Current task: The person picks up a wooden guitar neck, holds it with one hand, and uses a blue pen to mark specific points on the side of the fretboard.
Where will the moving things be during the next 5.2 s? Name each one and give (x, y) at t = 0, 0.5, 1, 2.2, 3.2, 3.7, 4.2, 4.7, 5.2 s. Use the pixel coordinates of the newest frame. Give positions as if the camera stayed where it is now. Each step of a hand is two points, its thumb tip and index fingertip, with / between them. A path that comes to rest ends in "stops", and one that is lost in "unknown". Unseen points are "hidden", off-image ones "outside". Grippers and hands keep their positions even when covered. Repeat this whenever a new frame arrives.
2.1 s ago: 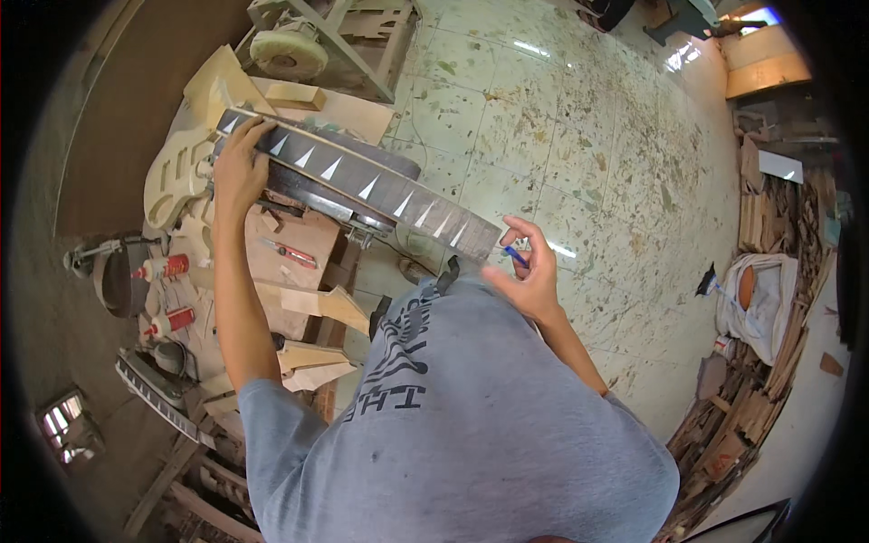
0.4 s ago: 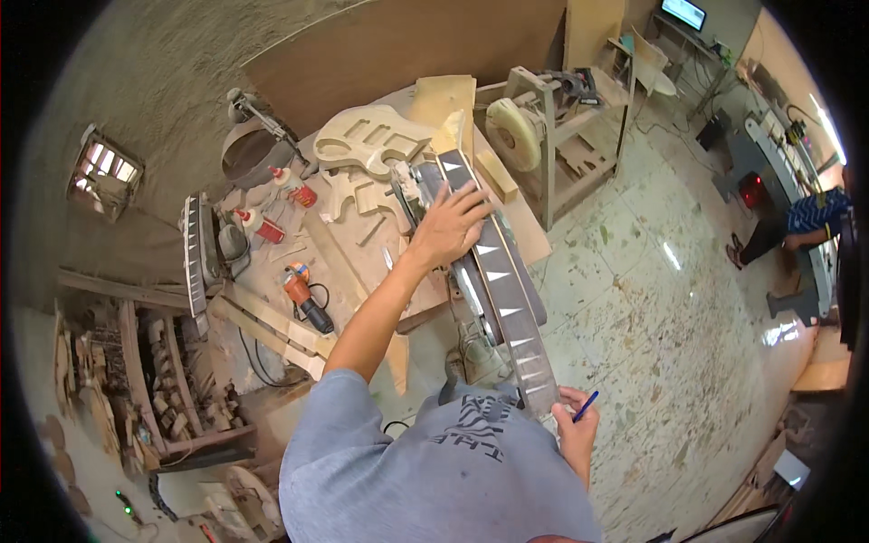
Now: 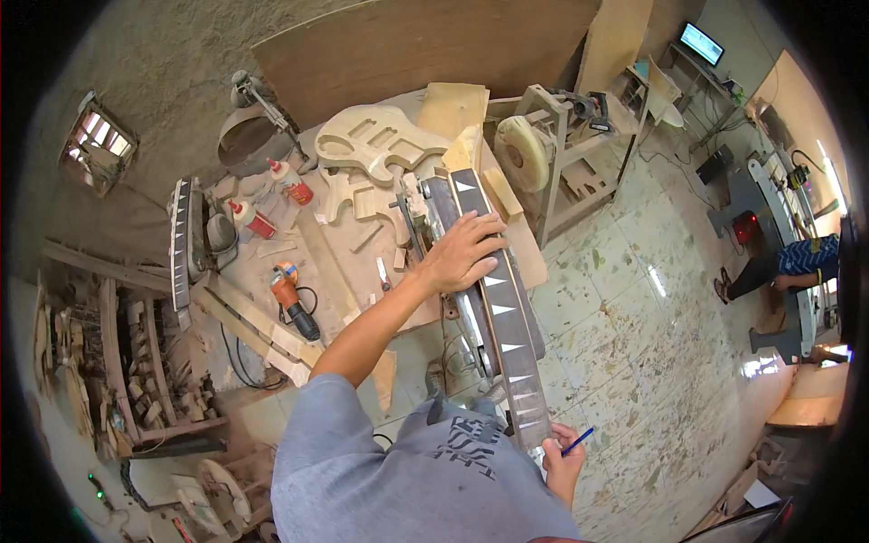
wooden guitar neck with dark inlaid fretboard: (500, 282) (492, 281) (491, 279) (511, 298) (520, 320) stops
blue pen: (577, 441) (576, 450) (575, 453) (609, 466) (560, 468) stops
left hand: (492, 262)/(505, 244) (490, 268)/(503, 248) (491, 271)/(503, 248) (505, 341)/(524, 297) (506, 350)/(532, 311) stops
right hand: (544, 442)/(553, 427) (542, 452)/(550, 438) (541, 454)/(549, 441) (579, 468)/(583, 458) (548, 467)/(580, 446) stops

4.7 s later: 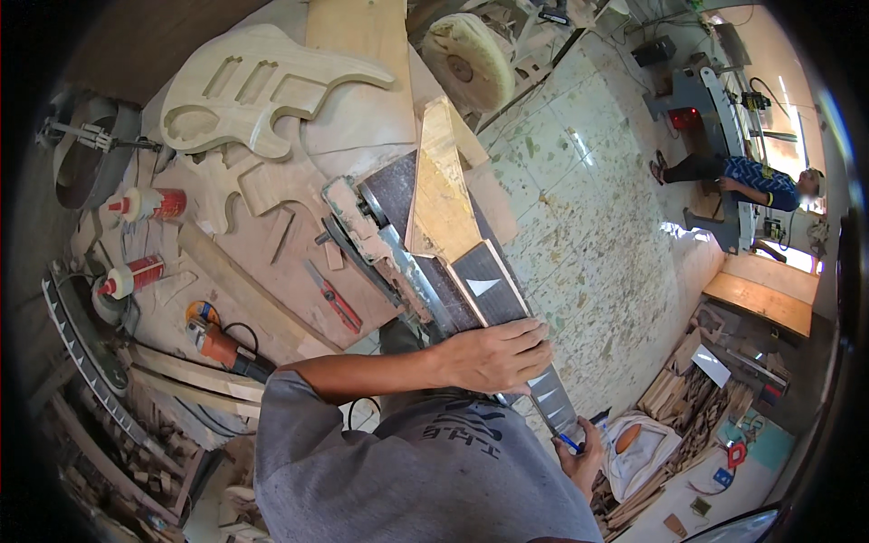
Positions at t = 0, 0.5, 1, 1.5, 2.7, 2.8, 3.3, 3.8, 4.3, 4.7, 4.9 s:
wooden guitar neck with dark inlaid fretboard: (505, 314) (505, 317) (504, 314) (494, 316) (480, 324) (479, 323) (489, 320) (538, 374) (541, 384) stops
blue pen: (570, 443) (569, 443) (567, 441) (565, 443) (564, 446) (563, 447) (561, 440) (569, 441) (583, 424) (560, 428) (569, 428)
left hand: (527, 389)/(549, 352) (527, 388)/(549, 353) (522, 390)/(547, 353) (526, 389)/(546, 354) (523, 390)/(544, 355) (522, 390)/(544, 355) (521, 385)/(543, 347) (505, 367)/(538, 336) (490, 345)/(527, 314) (489, 340)/(526, 304) (487, 342)/(523, 303)
right hand: (558, 443)/(582, 422) (558, 443)/(582, 421) (557, 442)/(581, 421) (559, 442)/(582, 419) (557, 441)/(582, 418) (557, 441)/(582, 418) (558, 441)/(582, 418) (568, 444)/(586, 420) (577, 431)/(580, 417) (552, 437)/(578, 414) (560, 439)/(582, 416)

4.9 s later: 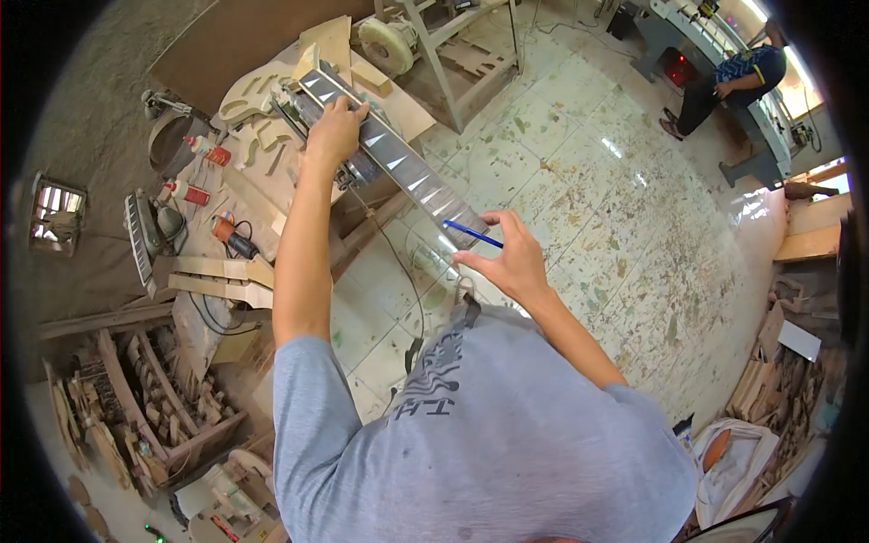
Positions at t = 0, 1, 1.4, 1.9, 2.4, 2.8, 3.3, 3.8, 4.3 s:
wooden guitar neck with dark inlaid fretboard: (380, 141) (363, 144) (361, 148) (371, 144) (364, 141) stops
blue pen: (474, 233) (517, 175) (591, 25) (471, 54) (348, 54) (332, 57) (326, 61) (338, 67) (322, 56)
left hand: (342, 131)/(366, 105) (356, 114)/(350, 109) (352, 120)/(348, 112) (363, 118)/(355, 111) (359, 126)/(341, 116) (357, 132)/(337, 108) (356, 135)/(332, 96) stops
right hand: (466, 253)/(491, 219) (523, 184)/(514, 189) (594, 52)/(580, 32) (464, 55)/(450, 53) (348, 54)/(343, 56) (329, 56)/(326, 59) (324, 58)/(321, 61) (337, 65)/(334, 70) (321, 54)/(326, 60)

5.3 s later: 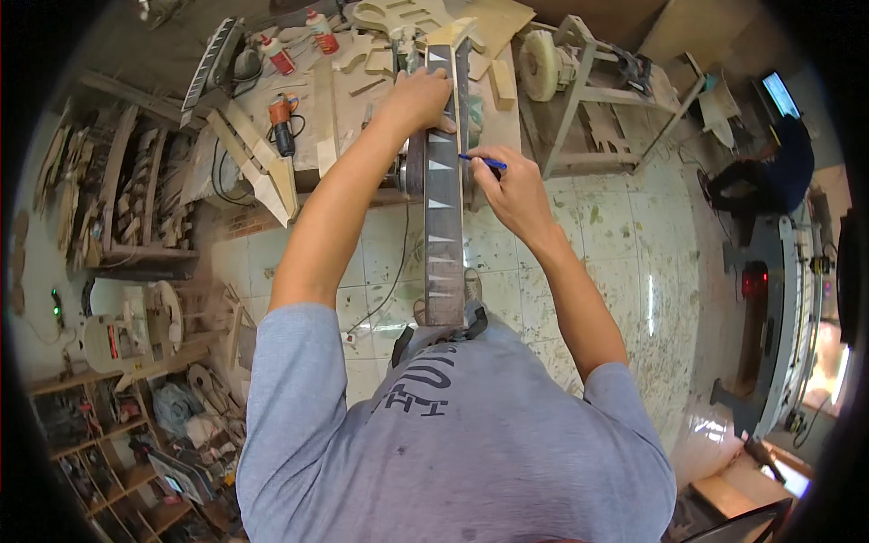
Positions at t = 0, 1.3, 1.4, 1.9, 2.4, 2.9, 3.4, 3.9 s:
wooden guitar neck with dark inlaid fretboard: (443, 147) (440, 157) (441, 158) (454, 163) (459, 155) (463, 156) (462, 157) (462, 148)
blue pen: (483, 162) (490, 350) (495, 354) (444, 328) (413, 292) (400, 259) (402, 220) (534, 168)
left hand: (446, 128)/(449, 86) (444, 154)/(446, 103) (443, 154)/(448, 102) (460, 164)/(456, 120) (467, 161)/(476, 124) (468, 160)/(475, 123) (467, 166)/(466, 116) (486, 165)/(482, 160)
right hand: (479, 163)/(477, 157) (484, 352)/(487, 342) (486, 354)/(489, 345) (434, 332)/(443, 328) (404, 303)/(431, 302) (395, 274)/(418, 269) (399, 237)/(426, 234) (528, 148)/(515, 154)

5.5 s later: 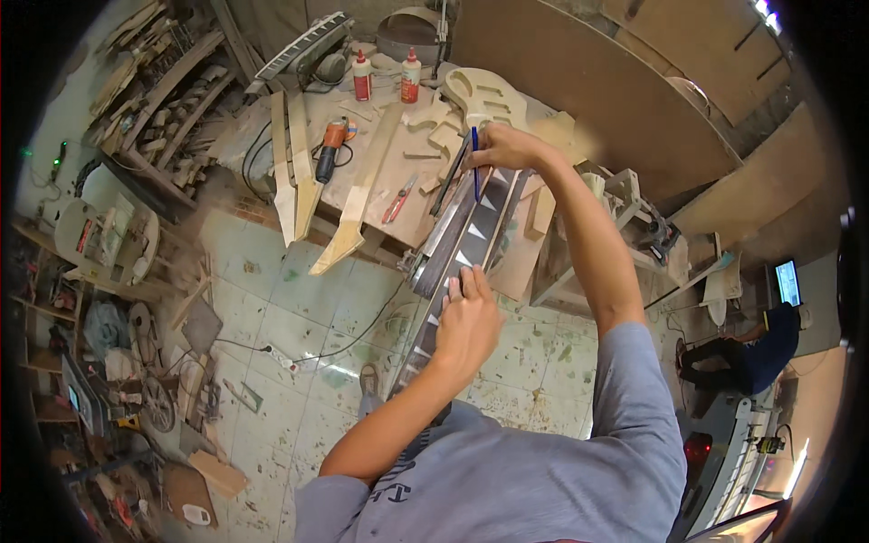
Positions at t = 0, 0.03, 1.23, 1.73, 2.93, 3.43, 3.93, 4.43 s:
wooden guitar neck with dark inlaid fretboard: (468, 251) (469, 249) (479, 229) (455, 288) stops
blue pen: (475, 160) (475, 159) (489, 125) (456, 197) (401, 450) (414, 451) (418, 456) (449, 454)
left hand: (500, 314)/(474, 268) (499, 314)/(473, 268) (498, 315)/(474, 266) (488, 304)/(473, 268) (452, 323)/(463, 295) (451, 319)/(459, 294) (449, 321)/(456, 289) (445, 317)/(453, 287)
right hand: (471, 165)/(487, 168) (471, 164)/(486, 168) (491, 128)/(503, 129) (454, 198)/(466, 192) (399, 452)/(395, 442) (412, 452)/(411, 444) (416, 457)/(415, 449) (442, 451)/(443, 446)

